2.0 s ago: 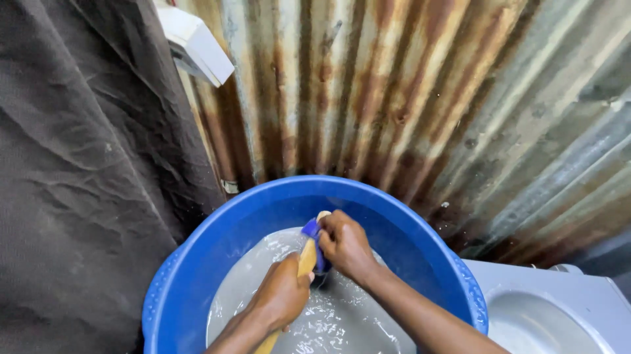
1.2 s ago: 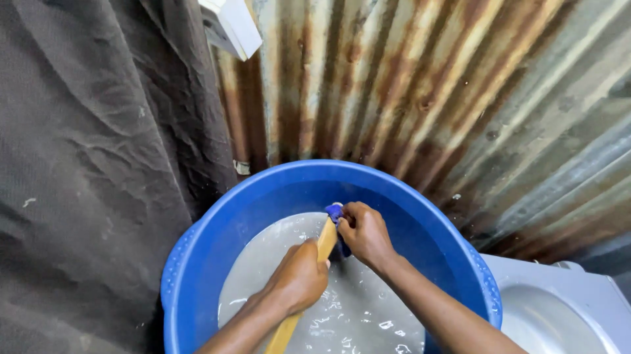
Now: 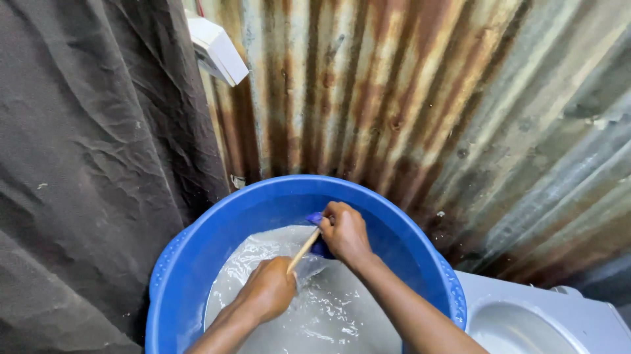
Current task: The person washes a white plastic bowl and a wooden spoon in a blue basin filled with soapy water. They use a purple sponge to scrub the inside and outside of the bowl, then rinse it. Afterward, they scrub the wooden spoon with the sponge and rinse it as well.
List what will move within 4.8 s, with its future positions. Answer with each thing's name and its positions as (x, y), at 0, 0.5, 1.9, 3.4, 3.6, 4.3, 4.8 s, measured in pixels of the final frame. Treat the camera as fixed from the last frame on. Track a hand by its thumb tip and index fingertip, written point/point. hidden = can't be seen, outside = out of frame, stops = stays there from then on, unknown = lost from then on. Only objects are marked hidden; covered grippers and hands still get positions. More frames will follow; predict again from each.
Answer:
purple sponge cloth: (318, 229) (312, 229) (341, 227) (307, 225) (301, 225) (315, 245) (307, 243)
left hand: (290, 273)/(292, 283) (286, 266)/(287, 267) (282, 276)/(293, 262) (300, 248)/(304, 252) (299, 250)/(300, 252) (303, 256)/(301, 256) (296, 259)/(294, 256)
right hand: (317, 217)/(324, 221) (319, 219)/(313, 220) (346, 212)/(345, 221) (309, 219)/(313, 224) (304, 224)/(309, 229) (317, 227)/(327, 234) (311, 227)/(312, 229)

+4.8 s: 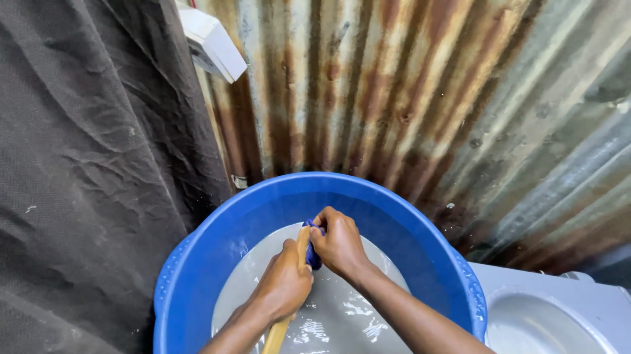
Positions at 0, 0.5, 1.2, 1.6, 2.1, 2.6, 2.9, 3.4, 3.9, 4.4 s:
wooden spoon: (293, 281) (288, 271) (287, 269) (290, 269) (292, 272) (285, 277) (280, 281) (276, 274) (295, 274) (298, 284)
purple sponge cloth: (313, 246) (318, 257) (309, 244) (315, 220) (316, 216) (307, 220) (294, 228) (303, 235) (311, 241) (325, 239)
left hand: (303, 264)/(300, 260) (298, 259)/(294, 254) (301, 255)/(311, 244) (301, 259)/(314, 243) (305, 265)/(313, 259) (295, 265)/(308, 256) (293, 253)/(302, 263) (290, 252)/(296, 226) (302, 268)/(320, 246) (309, 274)/(319, 235)
right hand: (316, 229)/(316, 230) (333, 241)/(327, 242) (312, 235)/(307, 228) (317, 223)/(319, 222) (322, 221)/(323, 219) (312, 234)/(314, 232) (296, 241)/(301, 236) (349, 266)/(345, 255) (314, 225)/(315, 229) (329, 214)/(332, 223)

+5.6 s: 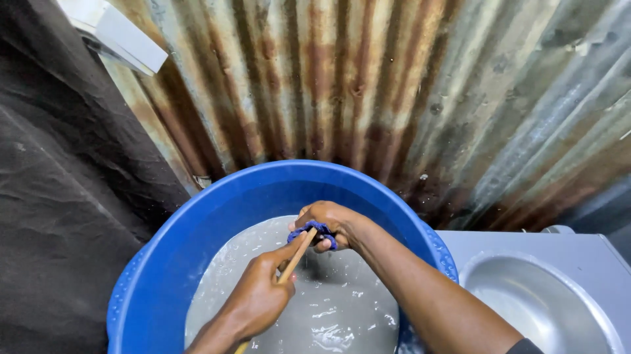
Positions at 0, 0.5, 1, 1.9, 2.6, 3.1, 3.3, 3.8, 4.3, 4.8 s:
wooden spoon: (280, 281) (250, 283) (261, 281) (266, 283) (264, 275) (256, 278) (264, 277) (267, 282) (259, 274) (252, 269)
purple sponge cloth: (315, 232) (299, 230) (282, 228) (277, 235) (288, 222) (287, 224) (287, 224) (285, 226) (310, 238) (290, 208)
left hand: (291, 280)/(310, 229) (277, 264)/(247, 227) (286, 260)/(286, 250) (284, 267)/(278, 261) (280, 263)/(282, 245) (263, 213)/(280, 247) (261, 211)/(297, 232) (262, 213)/(297, 238) (261, 227)/(281, 246) (259, 247)/(270, 234)
right hand: (292, 226)/(298, 227) (316, 254)/(314, 235) (269, 216)/(276, 200) (277, 211)/(292, 219) (289, 199)/(303, 209) (280, 231)/(287, 231) (278, 215)/(293, 224) (288, 200)/(299, 212) (306, 235)/(318, 221) (280, 218)/(284, 216)

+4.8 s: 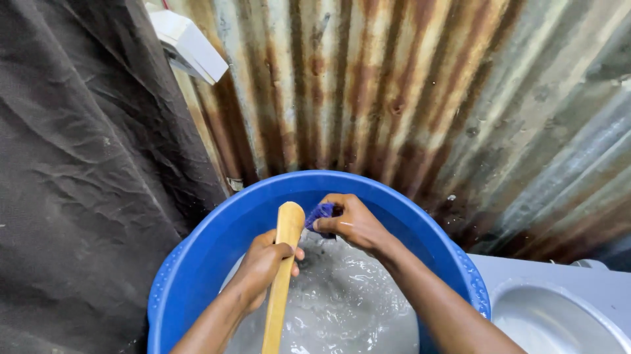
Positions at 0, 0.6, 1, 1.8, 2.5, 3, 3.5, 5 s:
wooden spoon: (282, 272) (286, 267) (276, 271) (283, 273) (290, 279) (293, 269) (276, 261) (279, 269)
purple sponge cloth: (321, 216) (318, 206) (297, 242) (300, 228) (293, 220) (322, 211) hidden (295, 228)
left hand: (290, 251)/(300, 240) (298, 246)/(304, 240) (276, 214)/(295, 237) (282, 211)/(306, 227) (295, 268)/(300, 258) (303, 257)/(303, 249) (283, 238)/(295, 232) (287, 253)/(294, 258)
right hand: (311, 225)/(315, 223) (317, 208)/(314, 202) (292, 237)/(287, 236) (302, 231)/(291, 226) (302, 225)/(288, 218) (327, 220)/(330, 226) (338, 261)/(334, 237) (277, 226)/(298, 241)

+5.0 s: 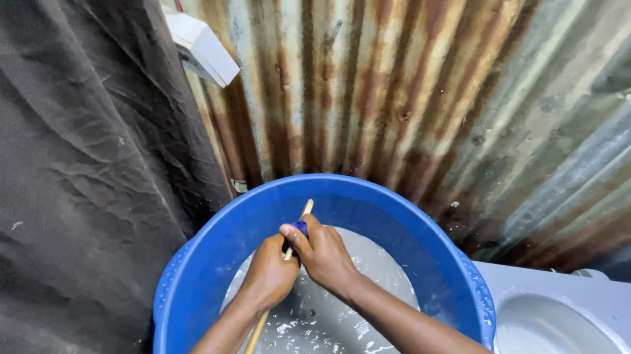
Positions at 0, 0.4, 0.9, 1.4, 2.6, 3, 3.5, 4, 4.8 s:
wooden spoon: (282, 269) (299, 267) (306, 265) (310, 262) (300, 255) (305, 242) (338, 249) (309, 233) (310, 243)
purple sponge cloth: (300, 229) (331, 204) (325, 212) (318, 219) (311, 225) (313, 226) (340, 213) (331, 214) (314, 215)
left hand: (291, 254)/(298, 259) (311, 251)/(320, 220) (315, 250)/(319, 250) (311, 253)/(317, 255) (314, 239)/(318, 248) (316, 217)/(317, 234) (329, 252)/(333, 248) (314, 235)/(316, 220) (312, 242)/(319, 235)
right hand: (283, 227)/(302, 242) (328, 185)/(333, 211) (317, 197)/(333, 222) (312, 206)/(326, 233) (307, 232)/(319, 243) (306, 229)/(322, 233) (334, 205)/(348, 232) (345, 284)/(338, 276) (304, 219)/(327, 231)

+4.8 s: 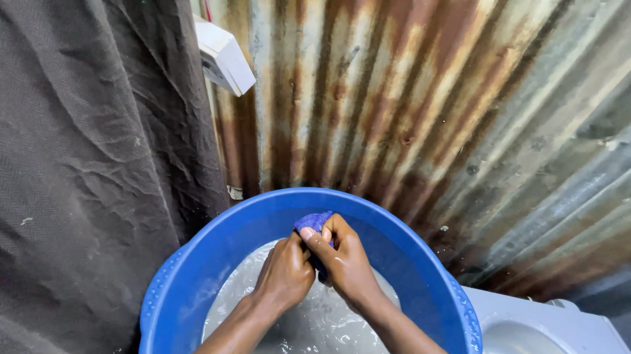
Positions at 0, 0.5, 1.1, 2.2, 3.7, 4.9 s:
wooden spoon: (306, 254) (322, 263) (296, 256) (322, 260) (300, 251) (301, 243)
purple sponge cloth: (314, 226) (330, 226) (309, 238) (324, 231) (310, 223) (344, 241)
left hand: (308, 253)/(315, 246) (313, 272)/(320, 260) (319, 248)/(313, 239) (313, 275)/(319, 251) (315, 231)/(314, 245) (317, 252)/(300, 228)
right hand: (304, 229)/(326, 243) (327, 219)/(346, 242) (302, 245)/(309, 258) (332, 220)/(345, 242) (306, 223)/(318, 244) (339, 238)/(341, 229)

